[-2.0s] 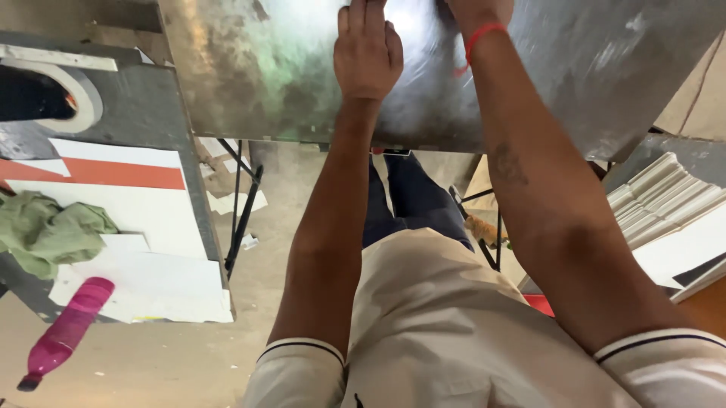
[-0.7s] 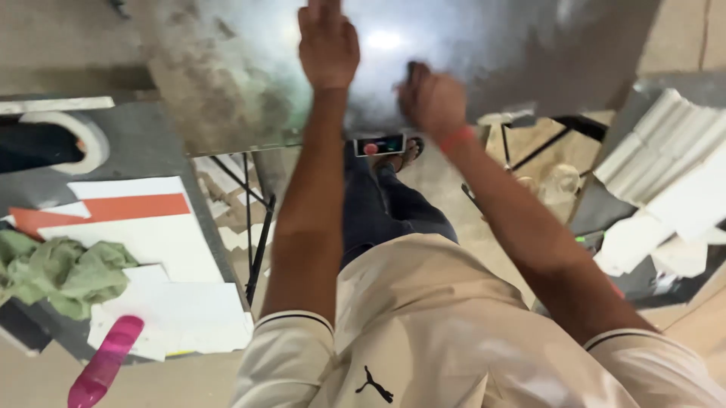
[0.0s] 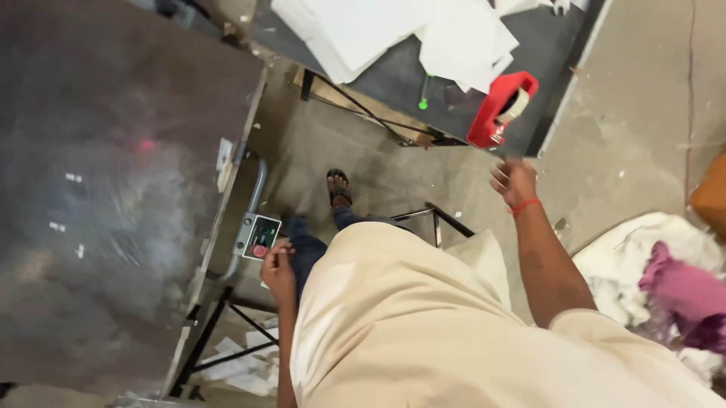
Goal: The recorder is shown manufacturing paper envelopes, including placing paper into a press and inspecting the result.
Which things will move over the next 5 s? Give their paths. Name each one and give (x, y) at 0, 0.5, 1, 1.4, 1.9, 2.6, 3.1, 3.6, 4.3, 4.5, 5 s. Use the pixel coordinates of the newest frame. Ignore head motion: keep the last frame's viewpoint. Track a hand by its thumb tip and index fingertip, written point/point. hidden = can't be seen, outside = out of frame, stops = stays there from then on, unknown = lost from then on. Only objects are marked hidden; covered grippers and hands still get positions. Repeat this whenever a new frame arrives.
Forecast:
piece of clear tape: hidden hidden hidden hidden (497, 139) (483, 151) (416, 161) (319, 176) (167, 127) (168, 129) (171, 132)
left hand: (275, 246)/(281, 245) (252, 290)/(255, 288) (272, 303)/(282, 302) (260, 289)/(262, 286) (273, 307)/(277, 302) (270, 304)/(273, 304) (266, 300)/(268, 299) (188, 247)/(189, 244) (195, 240)/(197, 246) (202, 237)/(202, 245) (208, 235)/(207, 242)
right hand: (510, 161)/(505, 161) (519, 121)/(499, 127) (509, 131)/(505, 140) (504, 138)/(504, 140) (500, 141)/(496, 146) (489, 151)/(485, 146) (490, 171)/(484, 168) (321, 183)/(321, 175) (163, 125)/(167, 116) (164, 128)/(167, 120) (169, 133)/(166, 118)

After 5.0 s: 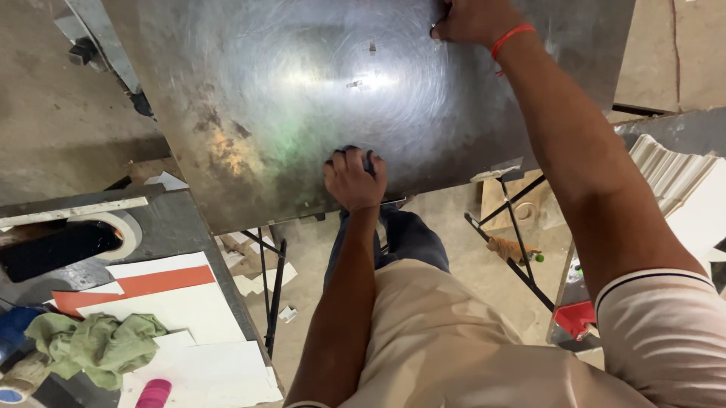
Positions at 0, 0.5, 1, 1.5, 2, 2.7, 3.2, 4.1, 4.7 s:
piece of clear tape: (434, 34) (449, 23) (432, 28) hidden hidden hidden hidden hidden hidden
piece of clear tape: hidden hidden hidden hidden hidden hidden (631, 274) (575, 262) (508, 248)
left hand: (371, 155)/(362, 158) (370, 154)/(360, 157) (367, 152)/(359, 156) (367, 148)/(357, 153) (337, 171)/(340, 173) (359, 252)/(356, 251) (373, 245)/(369, 241) (372, 247)/(370, 247) (501, 244)/(499, 235)
right hand: (434, 35)/(445, 18) (443, 23)/outside (431, 27)/(474, 11) (456, 180)/(464, 186) (608, 316)/(583, 288) (634, 273)/(623, 264) (634, 276)/(629, 274) (587, 262)/(582, 259) (570, 252)/(521, 245)

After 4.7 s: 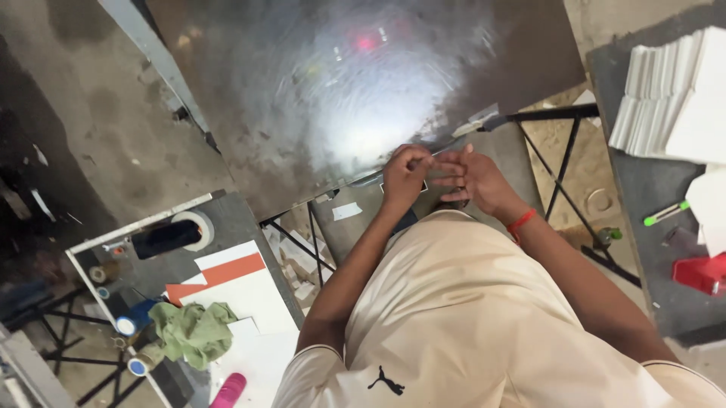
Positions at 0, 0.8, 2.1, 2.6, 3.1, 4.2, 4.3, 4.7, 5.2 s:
piece of clear tape: (432, 162) (380, 108) (354, 73) (366, 69) (351, 67) hidden hidden hidden hidden
left hand: (430, 163)/(430, 159) (320, 139)/(314, 130) (324, 137)/(318, 138) (322, 136)/(316, 136) (319, 136)/(314, 137) (416, 203)/(415, 204) (445, 230)/(441, 230) (405, 236)/(403, 235) (403, 268)/(401, 260)
right hand: (470, 144)/(441, 157) (380, 101)/(378, 104) (350, 69)/(363, 53) (365, 71)/(375, 46) (351, 67)/(366, 47) (697, 302)/(696, 298) outside outside outside

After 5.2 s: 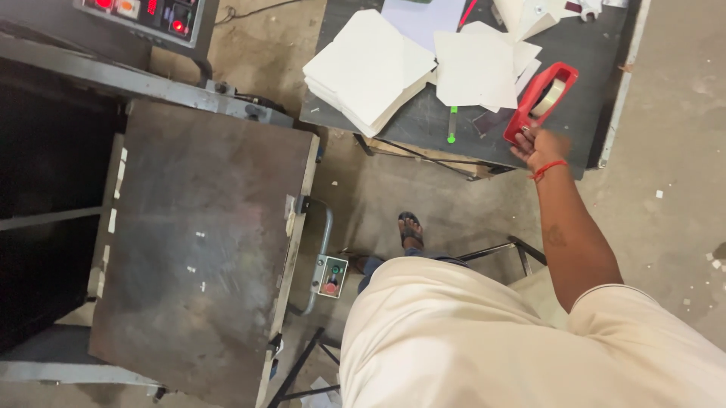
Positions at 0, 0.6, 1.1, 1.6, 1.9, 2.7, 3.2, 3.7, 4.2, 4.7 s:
piece of clear tape: (528, 129) (537, 139) (410, 195) (283, 251) (208, 285) (178, 297) (188, 316) (193, 314) (191, 314) (194, 308)
left hand: (351, 344)/(350, 337) (349, 331)/(352, 330) (333, 352)/(338, 349) (212, 329)/(212, 328) (210, 318)/(212, 324) stops
right hand: (532, 125)/(530, 127) (535, 139)/(536, 135) (501, 193)/(500, 192) (280, 268)/(274, 266) (205, 280)/(206, 280) (182, 293)/(176, 297) (188, 303)/(187, 308) (191, 301)/(192, 303) (189, 302)/(191, 306) (199, 295)/(195, 301)

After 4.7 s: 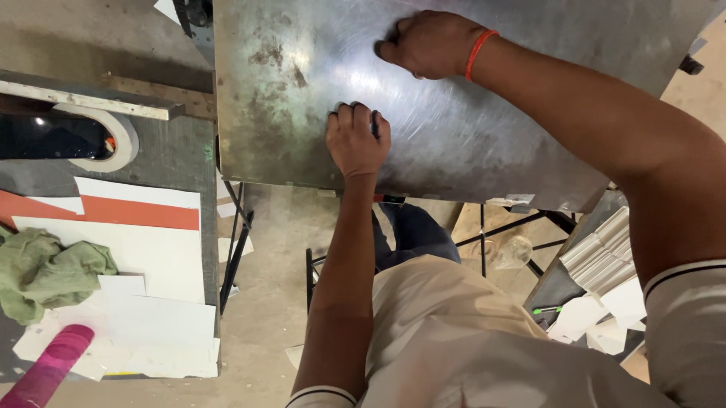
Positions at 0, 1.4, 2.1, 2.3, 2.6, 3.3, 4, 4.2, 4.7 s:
white paper envelope blank: (579, 318) (579, 318) (579, 318) (579, 318) (579, 318) (579, 318) (579, 318) (579, 318) (608, 311)
left hand: (376, 113)/(367, 115) (387, 115)/(378, 90) (413, 108)/(405, 62) (406, 111)/(403, 62) (401, 102)/(402, 53) (423, 134)/(415, 70) (399, 110)/(381, 71) (424, 180)/(424, 168) (466, 230)/(464, 223)
right hand: (418, 71)/(393, 49) (438, 85)/(439, 87) (466, 183)/(469, 179) (456, 173)/(471, 164) (455, 175)/(472, 162) (434, 225)/(450, 187) (462, 235)/(466, 228) (504, 260)/(503, 256) (555, 285)/(567, 296)

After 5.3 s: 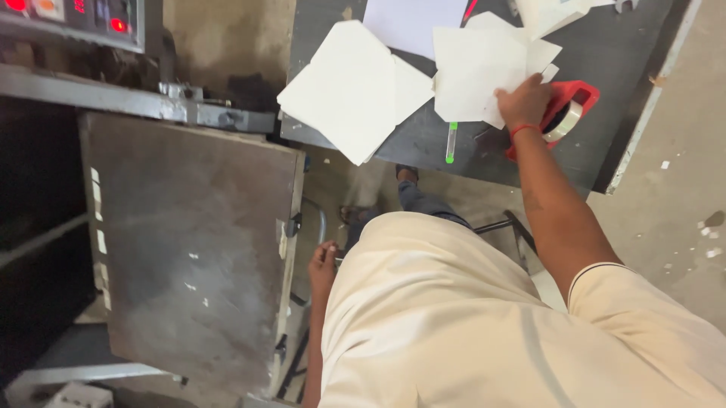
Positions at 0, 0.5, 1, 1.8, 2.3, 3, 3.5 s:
white paper envelope blank: (480, 74) (490, 58) (262, 139) (251, 398) (246, 406) outside outside
left hand: (334, 247)/(337, 243) (345, 258)/(345, 254) (299, 279)/(299, 259) (297, 394)/(296, 388) outside/(288, 406) outside outside
right hand: (495, 95)/(538, 77) (512, 68)/(531, 63) (308, 128)/(302, 130) (269, 351)/(266, 346) (250, 360)/(254, 352) outside (282, 392)/(283, 390)

